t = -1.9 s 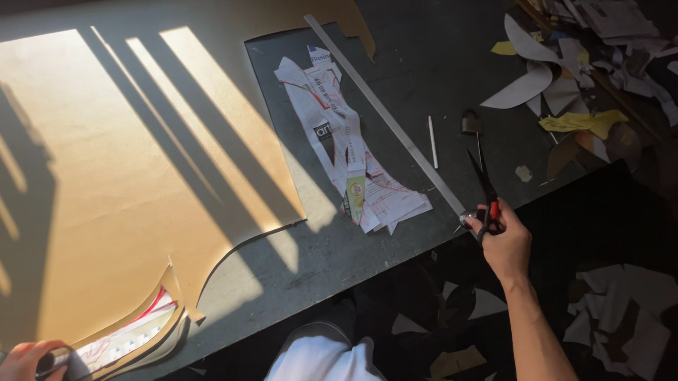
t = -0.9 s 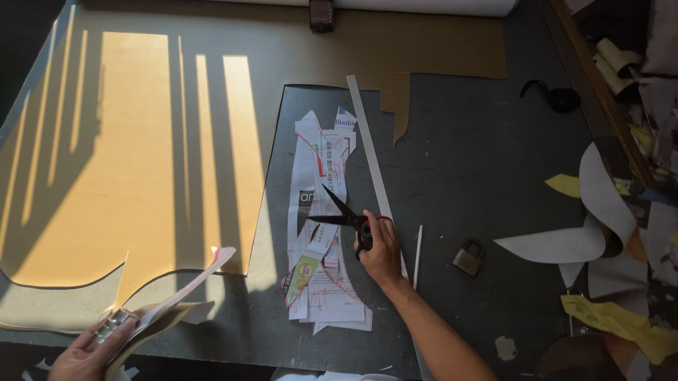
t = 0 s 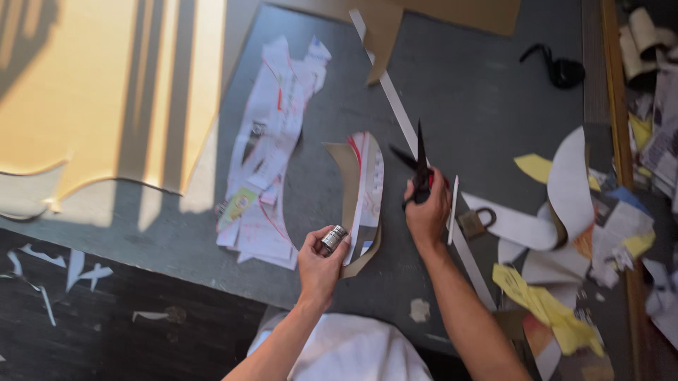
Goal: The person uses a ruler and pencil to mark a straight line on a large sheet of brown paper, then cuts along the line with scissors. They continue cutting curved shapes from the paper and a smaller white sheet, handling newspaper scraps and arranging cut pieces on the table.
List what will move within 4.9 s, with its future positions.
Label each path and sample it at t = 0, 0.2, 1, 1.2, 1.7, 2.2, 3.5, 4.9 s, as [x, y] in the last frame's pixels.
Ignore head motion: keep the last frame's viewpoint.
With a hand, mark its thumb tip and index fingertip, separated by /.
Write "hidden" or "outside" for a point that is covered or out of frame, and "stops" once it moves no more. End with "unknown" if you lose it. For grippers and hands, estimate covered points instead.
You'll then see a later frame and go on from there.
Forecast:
black scissors with red handle: [421, 169] [439, 160] [518, 166] stops
white pencil: [452, 210] [452, 210] [452, 213] [444, 208] [416, 249] [474, 293] [375, 273] [417, 272]
curved brown cutout with white back: [349, 201] [354, 211] [350, 204] [350, 209] [346, 252] [377, 261] [362, 250] [362, 250]
curved newspaper template: [368, 196] [374, 215] [376, 205] [370, 205] [351, 242] [370, 241] [362, 197] [362, 197]
shiny silver socket weight: [332, 239] [336, 260] [418, 242] [418, 242] [417, 245] [458, 289] stops
long metal ruler: [427, 175] [435, 190] stops
left hand: [346, 239]/[333, 228] [350, 258]/[337, 248] [394, 239]/[404, 216] [359, 241]/[390, 225] [352, 242]/[359, 230] [387, 246]/[385, 240] [335, 250]/[362, 236] [340, 245]/[365, 227]
right hand: [408, 183]/[432, 167] [416, 184]/[444, 161] [472, 196]/[489, 184] [444, 201]/[467, 182] [404, 249]/[418, 235] [451, 293]/[474, 281] [361, 257]/[360, 247] [402, 254]/[404, 244]

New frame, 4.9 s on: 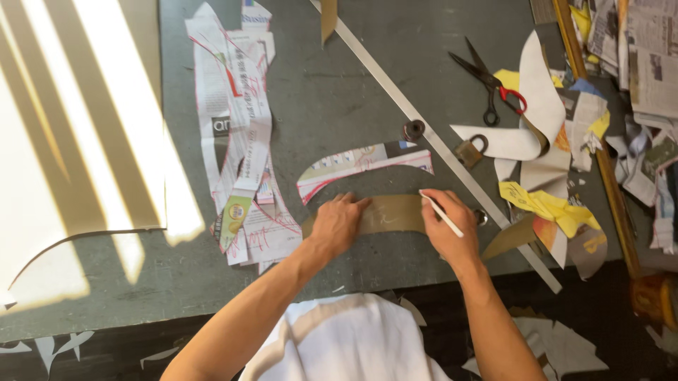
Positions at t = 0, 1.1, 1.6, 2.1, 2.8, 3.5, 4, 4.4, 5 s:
white pencil: [442, 214] [467, 197] outside [676, 41] [434, 230] [430, 218] [437, 215] [444, 220] [444, 234]
curved newspaper template: [366, 160] [431, 210] outside hidden hidden hidden hidden hidden hidden
left hand: [352, 214]/[371, 188] [449, 214]/[439, 167] [453, 204]/[440, 171] [340, 246]/[316, 240] [325, 229]/[312, 211] [359, 231]/[348, 213] [354, 231]/[349, 213] [352, 231]/[348, 212] [352, 236]/[350, 215]
right hand: [424, 202]/[422, 191] [449, 181]/[441, 172] outside [655, 37]/[669, 29] [411, 240]/[409, 209] [408, 218]/[412, 204] [415, 218]/[418, 203] [421, 222]/[422, 207] [422, 237]/[423, 218]

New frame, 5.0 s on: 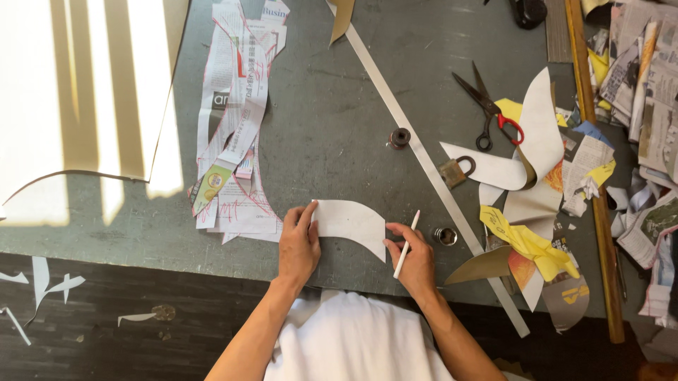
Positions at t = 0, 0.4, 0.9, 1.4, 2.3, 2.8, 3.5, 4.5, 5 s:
white pencil: [407, 244] [409, 247] [410, 254] [408, 253] [409, 255] [408, 253] [409, 252] [403, 189] [386, 232]
dark metal socket weight: [399, 138] [399, 138] [399, 138] [399, 138] [399, 138] [399, 138] [399, 138] [387, 188] [372, 226]
left hand: [314, 224]/[316, 203] [361, 247]/[367, 226] [360, 248]/[366, 230] [360, 246]/[368, 229] [372, 251]/[374, 228] [371, 249]/[375, 225] [372, 249]/[375, 226] [363, 245]/[361, 221] [337, 248]/[352, 219]
right hand: [385, 243]/[390, 224] [388, 244]/[392, 227] [386, 251]/[391, 232] [385, 252]/[391, 233] [384, 254]/[390, 235] [384, 253]/[390, 233] [384, 253]/[390, 233] [376, 196]/[381, 175] [371, 245]/[365, 211]

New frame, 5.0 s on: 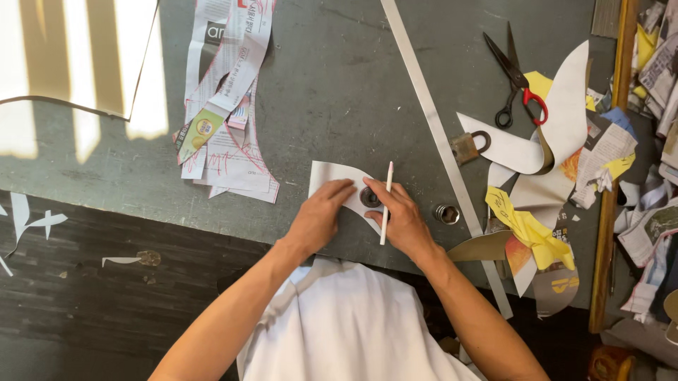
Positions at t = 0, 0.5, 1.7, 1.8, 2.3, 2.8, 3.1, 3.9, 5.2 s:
black scissors with red handle: [518, 79] [518, 79] [514, 73] [516, 83] [483, 75] [360, 136] [355, 134] [355, 130] [355, 236]
white pencil: [387, 203] [385, 202] [415, 156] stops
left hand: [331, 215]/[352, 185] [318, 204]/[323, 176] [344, 196]/[323, 175] [344, 194]/[324, 175] [342, 193]/[325, 176] [336, 208]/[322, 176] [335, 206]/[321, 177] [332, 206]/[320, 176] [313, 186]/[328, 179]
right hand: [368, 215]/[367, 178] [365, 216]/[364, 177] [507, 112]/[526, 83] [510, 118]/[526, 83] [485, 125]/[470, 100] [386, 156]/[380, 136] [387, 153]/[384, 132] [390, 147]/[385, 133] [363, 266]/[372, 257]

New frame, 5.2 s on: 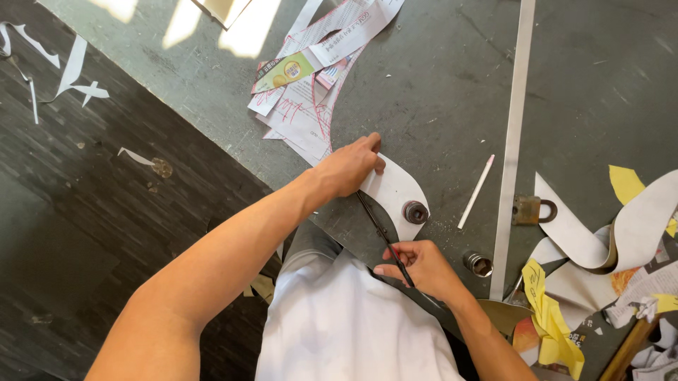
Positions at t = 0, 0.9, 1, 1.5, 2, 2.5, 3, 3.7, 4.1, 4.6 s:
black scissors with red handle: [386, 239] [372, 248] [367, 249] [377, 248] [377, 247] [378, 246] [376, 246] [373, 240] [419, 247] [437, 239]
curved brown cutout with white back: [392, 190] [392, 190] [392, 190] [392, 190] [392, 190] [392, 190] [392, 190] [392, 190] [398, 199] [398, 174]
dark metal socket weight: [415, 213] [415, 213] [415, 213] [415, 213] [415, 213] [415, 213] [415, 213] [415, 213] [435, 211] [454, 205]
left hand: [363, 172]/[380, 172] [354, 174]/[380, 170] [354, 174]/[380, 171] [356, 174]/[379, 167] [356, 175]/[377, 170] [356, 174]/[377, 169] [356, 174]/[377, 169] [356, 174]/[378, 170] [375, 212]/[382, 174] [369, 165]/[370, 158]
right hand: [377, 271]/[387, 267] [364, 278]/[372, 272] [363, 287]/[368, 281] [374, 278]/[371, 275] [367, 276]/[369, 270] [361, 274]/[369, 267] [359, 274]/[369, 266] [361, 276]/[375, 271] [399, 266]/[405, 266] [413, 264]/[422, 261]

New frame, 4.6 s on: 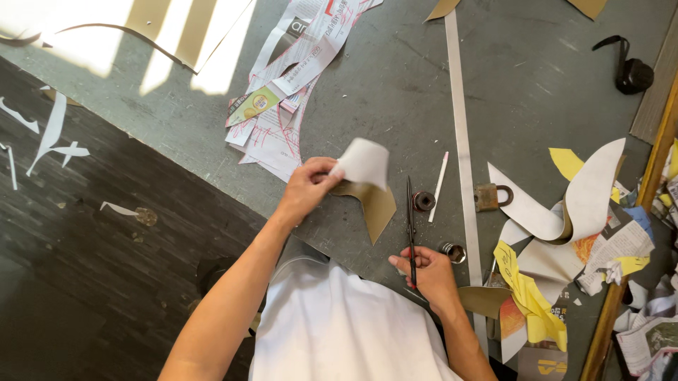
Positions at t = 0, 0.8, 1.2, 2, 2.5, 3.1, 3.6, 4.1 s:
black scissors with red handle: [411, 235] [408, 237] [396, 228] stops
curved brown cutout with white back: [366, 180] [315, 157] [326, 161] [394, 161] [363, 174] [342, 162] [347, 158] [352, 162]
stack of newspaper patterns: [291, 72] [291, 72] [291, 72] [291, 72] [291, 72] [291, 72] [332, 57] [332, 76]
left hand: [337, 173]/[338, 168] [297, 162]/[305, 148] [307, 192]/[323, 177] [133, 82]/[148, 73] [121, 59]/[127, 43] [286, 63]/[264, 20] [311, 72]/[307, 33] [314, 94]/[314, 58]
right hand: [392, 260]/[401, 258] [383, 268]/[421, 249] [334, 231]/[372, 196] [395, 154]/[404, 144] [357, 206]/[383, 195] [320, 206]/[350, 195] [324, 208]/[359, 192] [375, 200]/[384, 193]

